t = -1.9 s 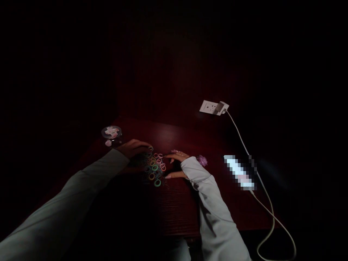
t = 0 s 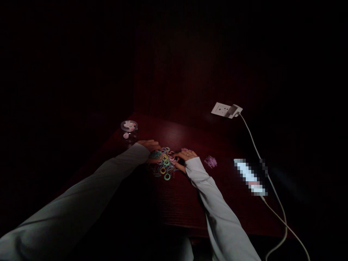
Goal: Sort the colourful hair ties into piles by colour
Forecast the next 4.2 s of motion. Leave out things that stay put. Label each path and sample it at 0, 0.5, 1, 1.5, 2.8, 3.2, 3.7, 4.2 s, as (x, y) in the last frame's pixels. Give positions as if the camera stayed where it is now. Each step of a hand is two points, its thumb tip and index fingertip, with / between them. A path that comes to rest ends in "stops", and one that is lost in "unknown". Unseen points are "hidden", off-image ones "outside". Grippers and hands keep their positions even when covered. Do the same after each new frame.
left hand: (159, 160)/(162, 151) (161, 151)/(162, 150) (160, 145)/(160, 145) (159, 144)/(157, 144) (161, 148)/(164, 149) (162, 151)/(161, 154) stops
right hand: (171, 162)/(172, 157) (169, 162)/(169, 158) (170, 157)/(173, 156) (161, 156)/(164, 161) (165, 152)/(166, 156) (165, 152)/(166, 155) (169, 156)/(166, 154) (167, 161)/(166, 160)

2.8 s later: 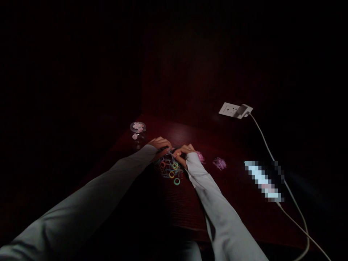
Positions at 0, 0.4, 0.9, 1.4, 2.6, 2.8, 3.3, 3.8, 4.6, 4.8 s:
purple hair tie: hidden hidden hidden hidden (175, 150) (175, 149) (176, 149) (177, 149) (218, 153) (224, 160)
right hand: (172, 153)/(174, 156) (173, 153)/(173, 155) (176, 157)/(173, 155) (174, 162)/(173, 160) unknown

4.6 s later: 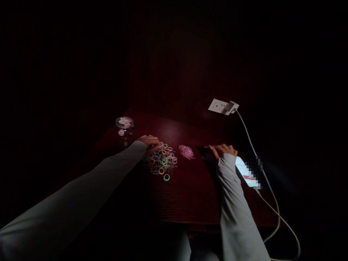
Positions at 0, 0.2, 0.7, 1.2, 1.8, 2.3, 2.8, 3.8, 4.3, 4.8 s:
purple hair tie: (207, 147) (213, 154) hidden hidden hidden hidden hidden hidden hidden hidden
purple hair tie: hidden hidden hidden hidden (166, 146) (213, 153) (212, 154) hidden hidden hidden
left hand: (160, 145)/(159, 149) (161, 145)/(159, 149) (160, 145)/(158, 149) (160, 143)/(159, 147) (160, 144)/(161, 146) (160, 144)/(161, 146) (160, 144)/(160, 146) (156, 143)/(150, 149) (157, 144)/(152, 149) (160, 149)/(156, 153)
right hand: (210, 144)/(209, 148) (217, 150)/(217, 154) (219, 149)/(217, 151) (172, 138)/(170, 140) (170, 142)/(170, 145) (218, 151)/(216, 154) (217, 153)/(216, 155) (160, 155)/(158, 151) (161, 151)/(162, 153) (162, 150)/(164, 152)

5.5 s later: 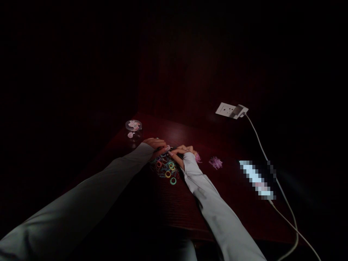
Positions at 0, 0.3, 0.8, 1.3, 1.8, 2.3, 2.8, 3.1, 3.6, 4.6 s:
purple hair tie: (168, 152) (194, 146) (221, 161) hidden hidden hidden hidden hidden hidden hidden
left hand: (167, 147)/(164, 150) (167, 147)/(164, 150) (166, 148)/(163, 151) (165, 147)/(162, 151) (162, 144)/(163, 145) (163, 150)/(169, 148) (165, 151)/(168, 149) (164, 144)/(166, 144) (164, 143)/(165, 142) (160, 144)/(155, 147)
right hand: (170, 150)/(169, 154) (198, 147)/(197, 148) (227, 158)/(225, 163) (213, 153)/(211, 153) (172, 149)/(171, 148) (172, 154)/(171, 153) (175, 152)/(173, 151) (176, 151)/(174, 150) (176, 152)/(174, 151) (174, 153)/(173, 153)

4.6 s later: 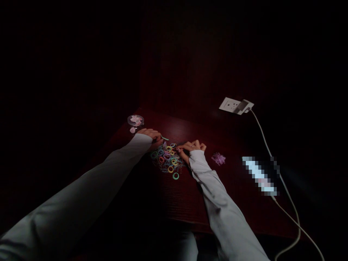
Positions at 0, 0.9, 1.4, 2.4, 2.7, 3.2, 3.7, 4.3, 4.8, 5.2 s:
pink hair tie: hidden hidden hidden hidden (172, 144) (190, 142) (200, 148) (200, 146) hidden hidden
left hand: (162, 140)/(158, 142) (164, 140)/(162, 144) (168, 142)/(166, 145) (168, 143)/(166, 145) (169, 143)/(167, 145) (170, 145)/(167, 147) (169, 145)/(168, 148) (164, 142)/(160, 143) (163, 146)/(163, 144) (165, 145)/(164, 144)
right hand: (177, 149)/(175, 148) (177, 148)/(175, 147) (173, 145)/(172, 145) (175, 147)/(174, 151) (174, 145)/(172, 148) (194, 141)/(192, 142) (203, 145)/(201, 147) (203, 144)/(200, 146) (198, 144)/(195, 144) (175, 142)/(172, 143)

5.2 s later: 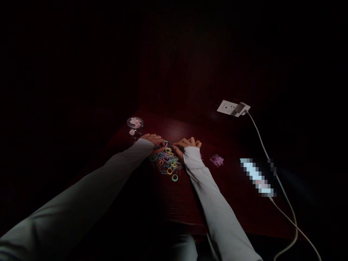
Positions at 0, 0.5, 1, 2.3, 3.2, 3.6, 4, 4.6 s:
purple hair tie: hidden (168, 148) (172, 146) (222, 159) hidden hidden hidden hidden
left hand: (164, 147)/(163, 146) (164, 148)/(162, 148) (166, 142)/(164, 143) (164, 141)/(166, 142) (159, 135)/(163, 135) (160, 140)/(164, 139) (163, 141)/(165, 145) (154, 138)/(156, 137)
right hand: (174, 144)/(171, 144) (169, 147)/(167, 150) (174, 144)/(171, 146) (227, 155)/(225, 158) (222, 149)/(218, 152) (186, 138)/(183, 143) (186, 144)/(184, 147) (181, 154)/(181, 152)

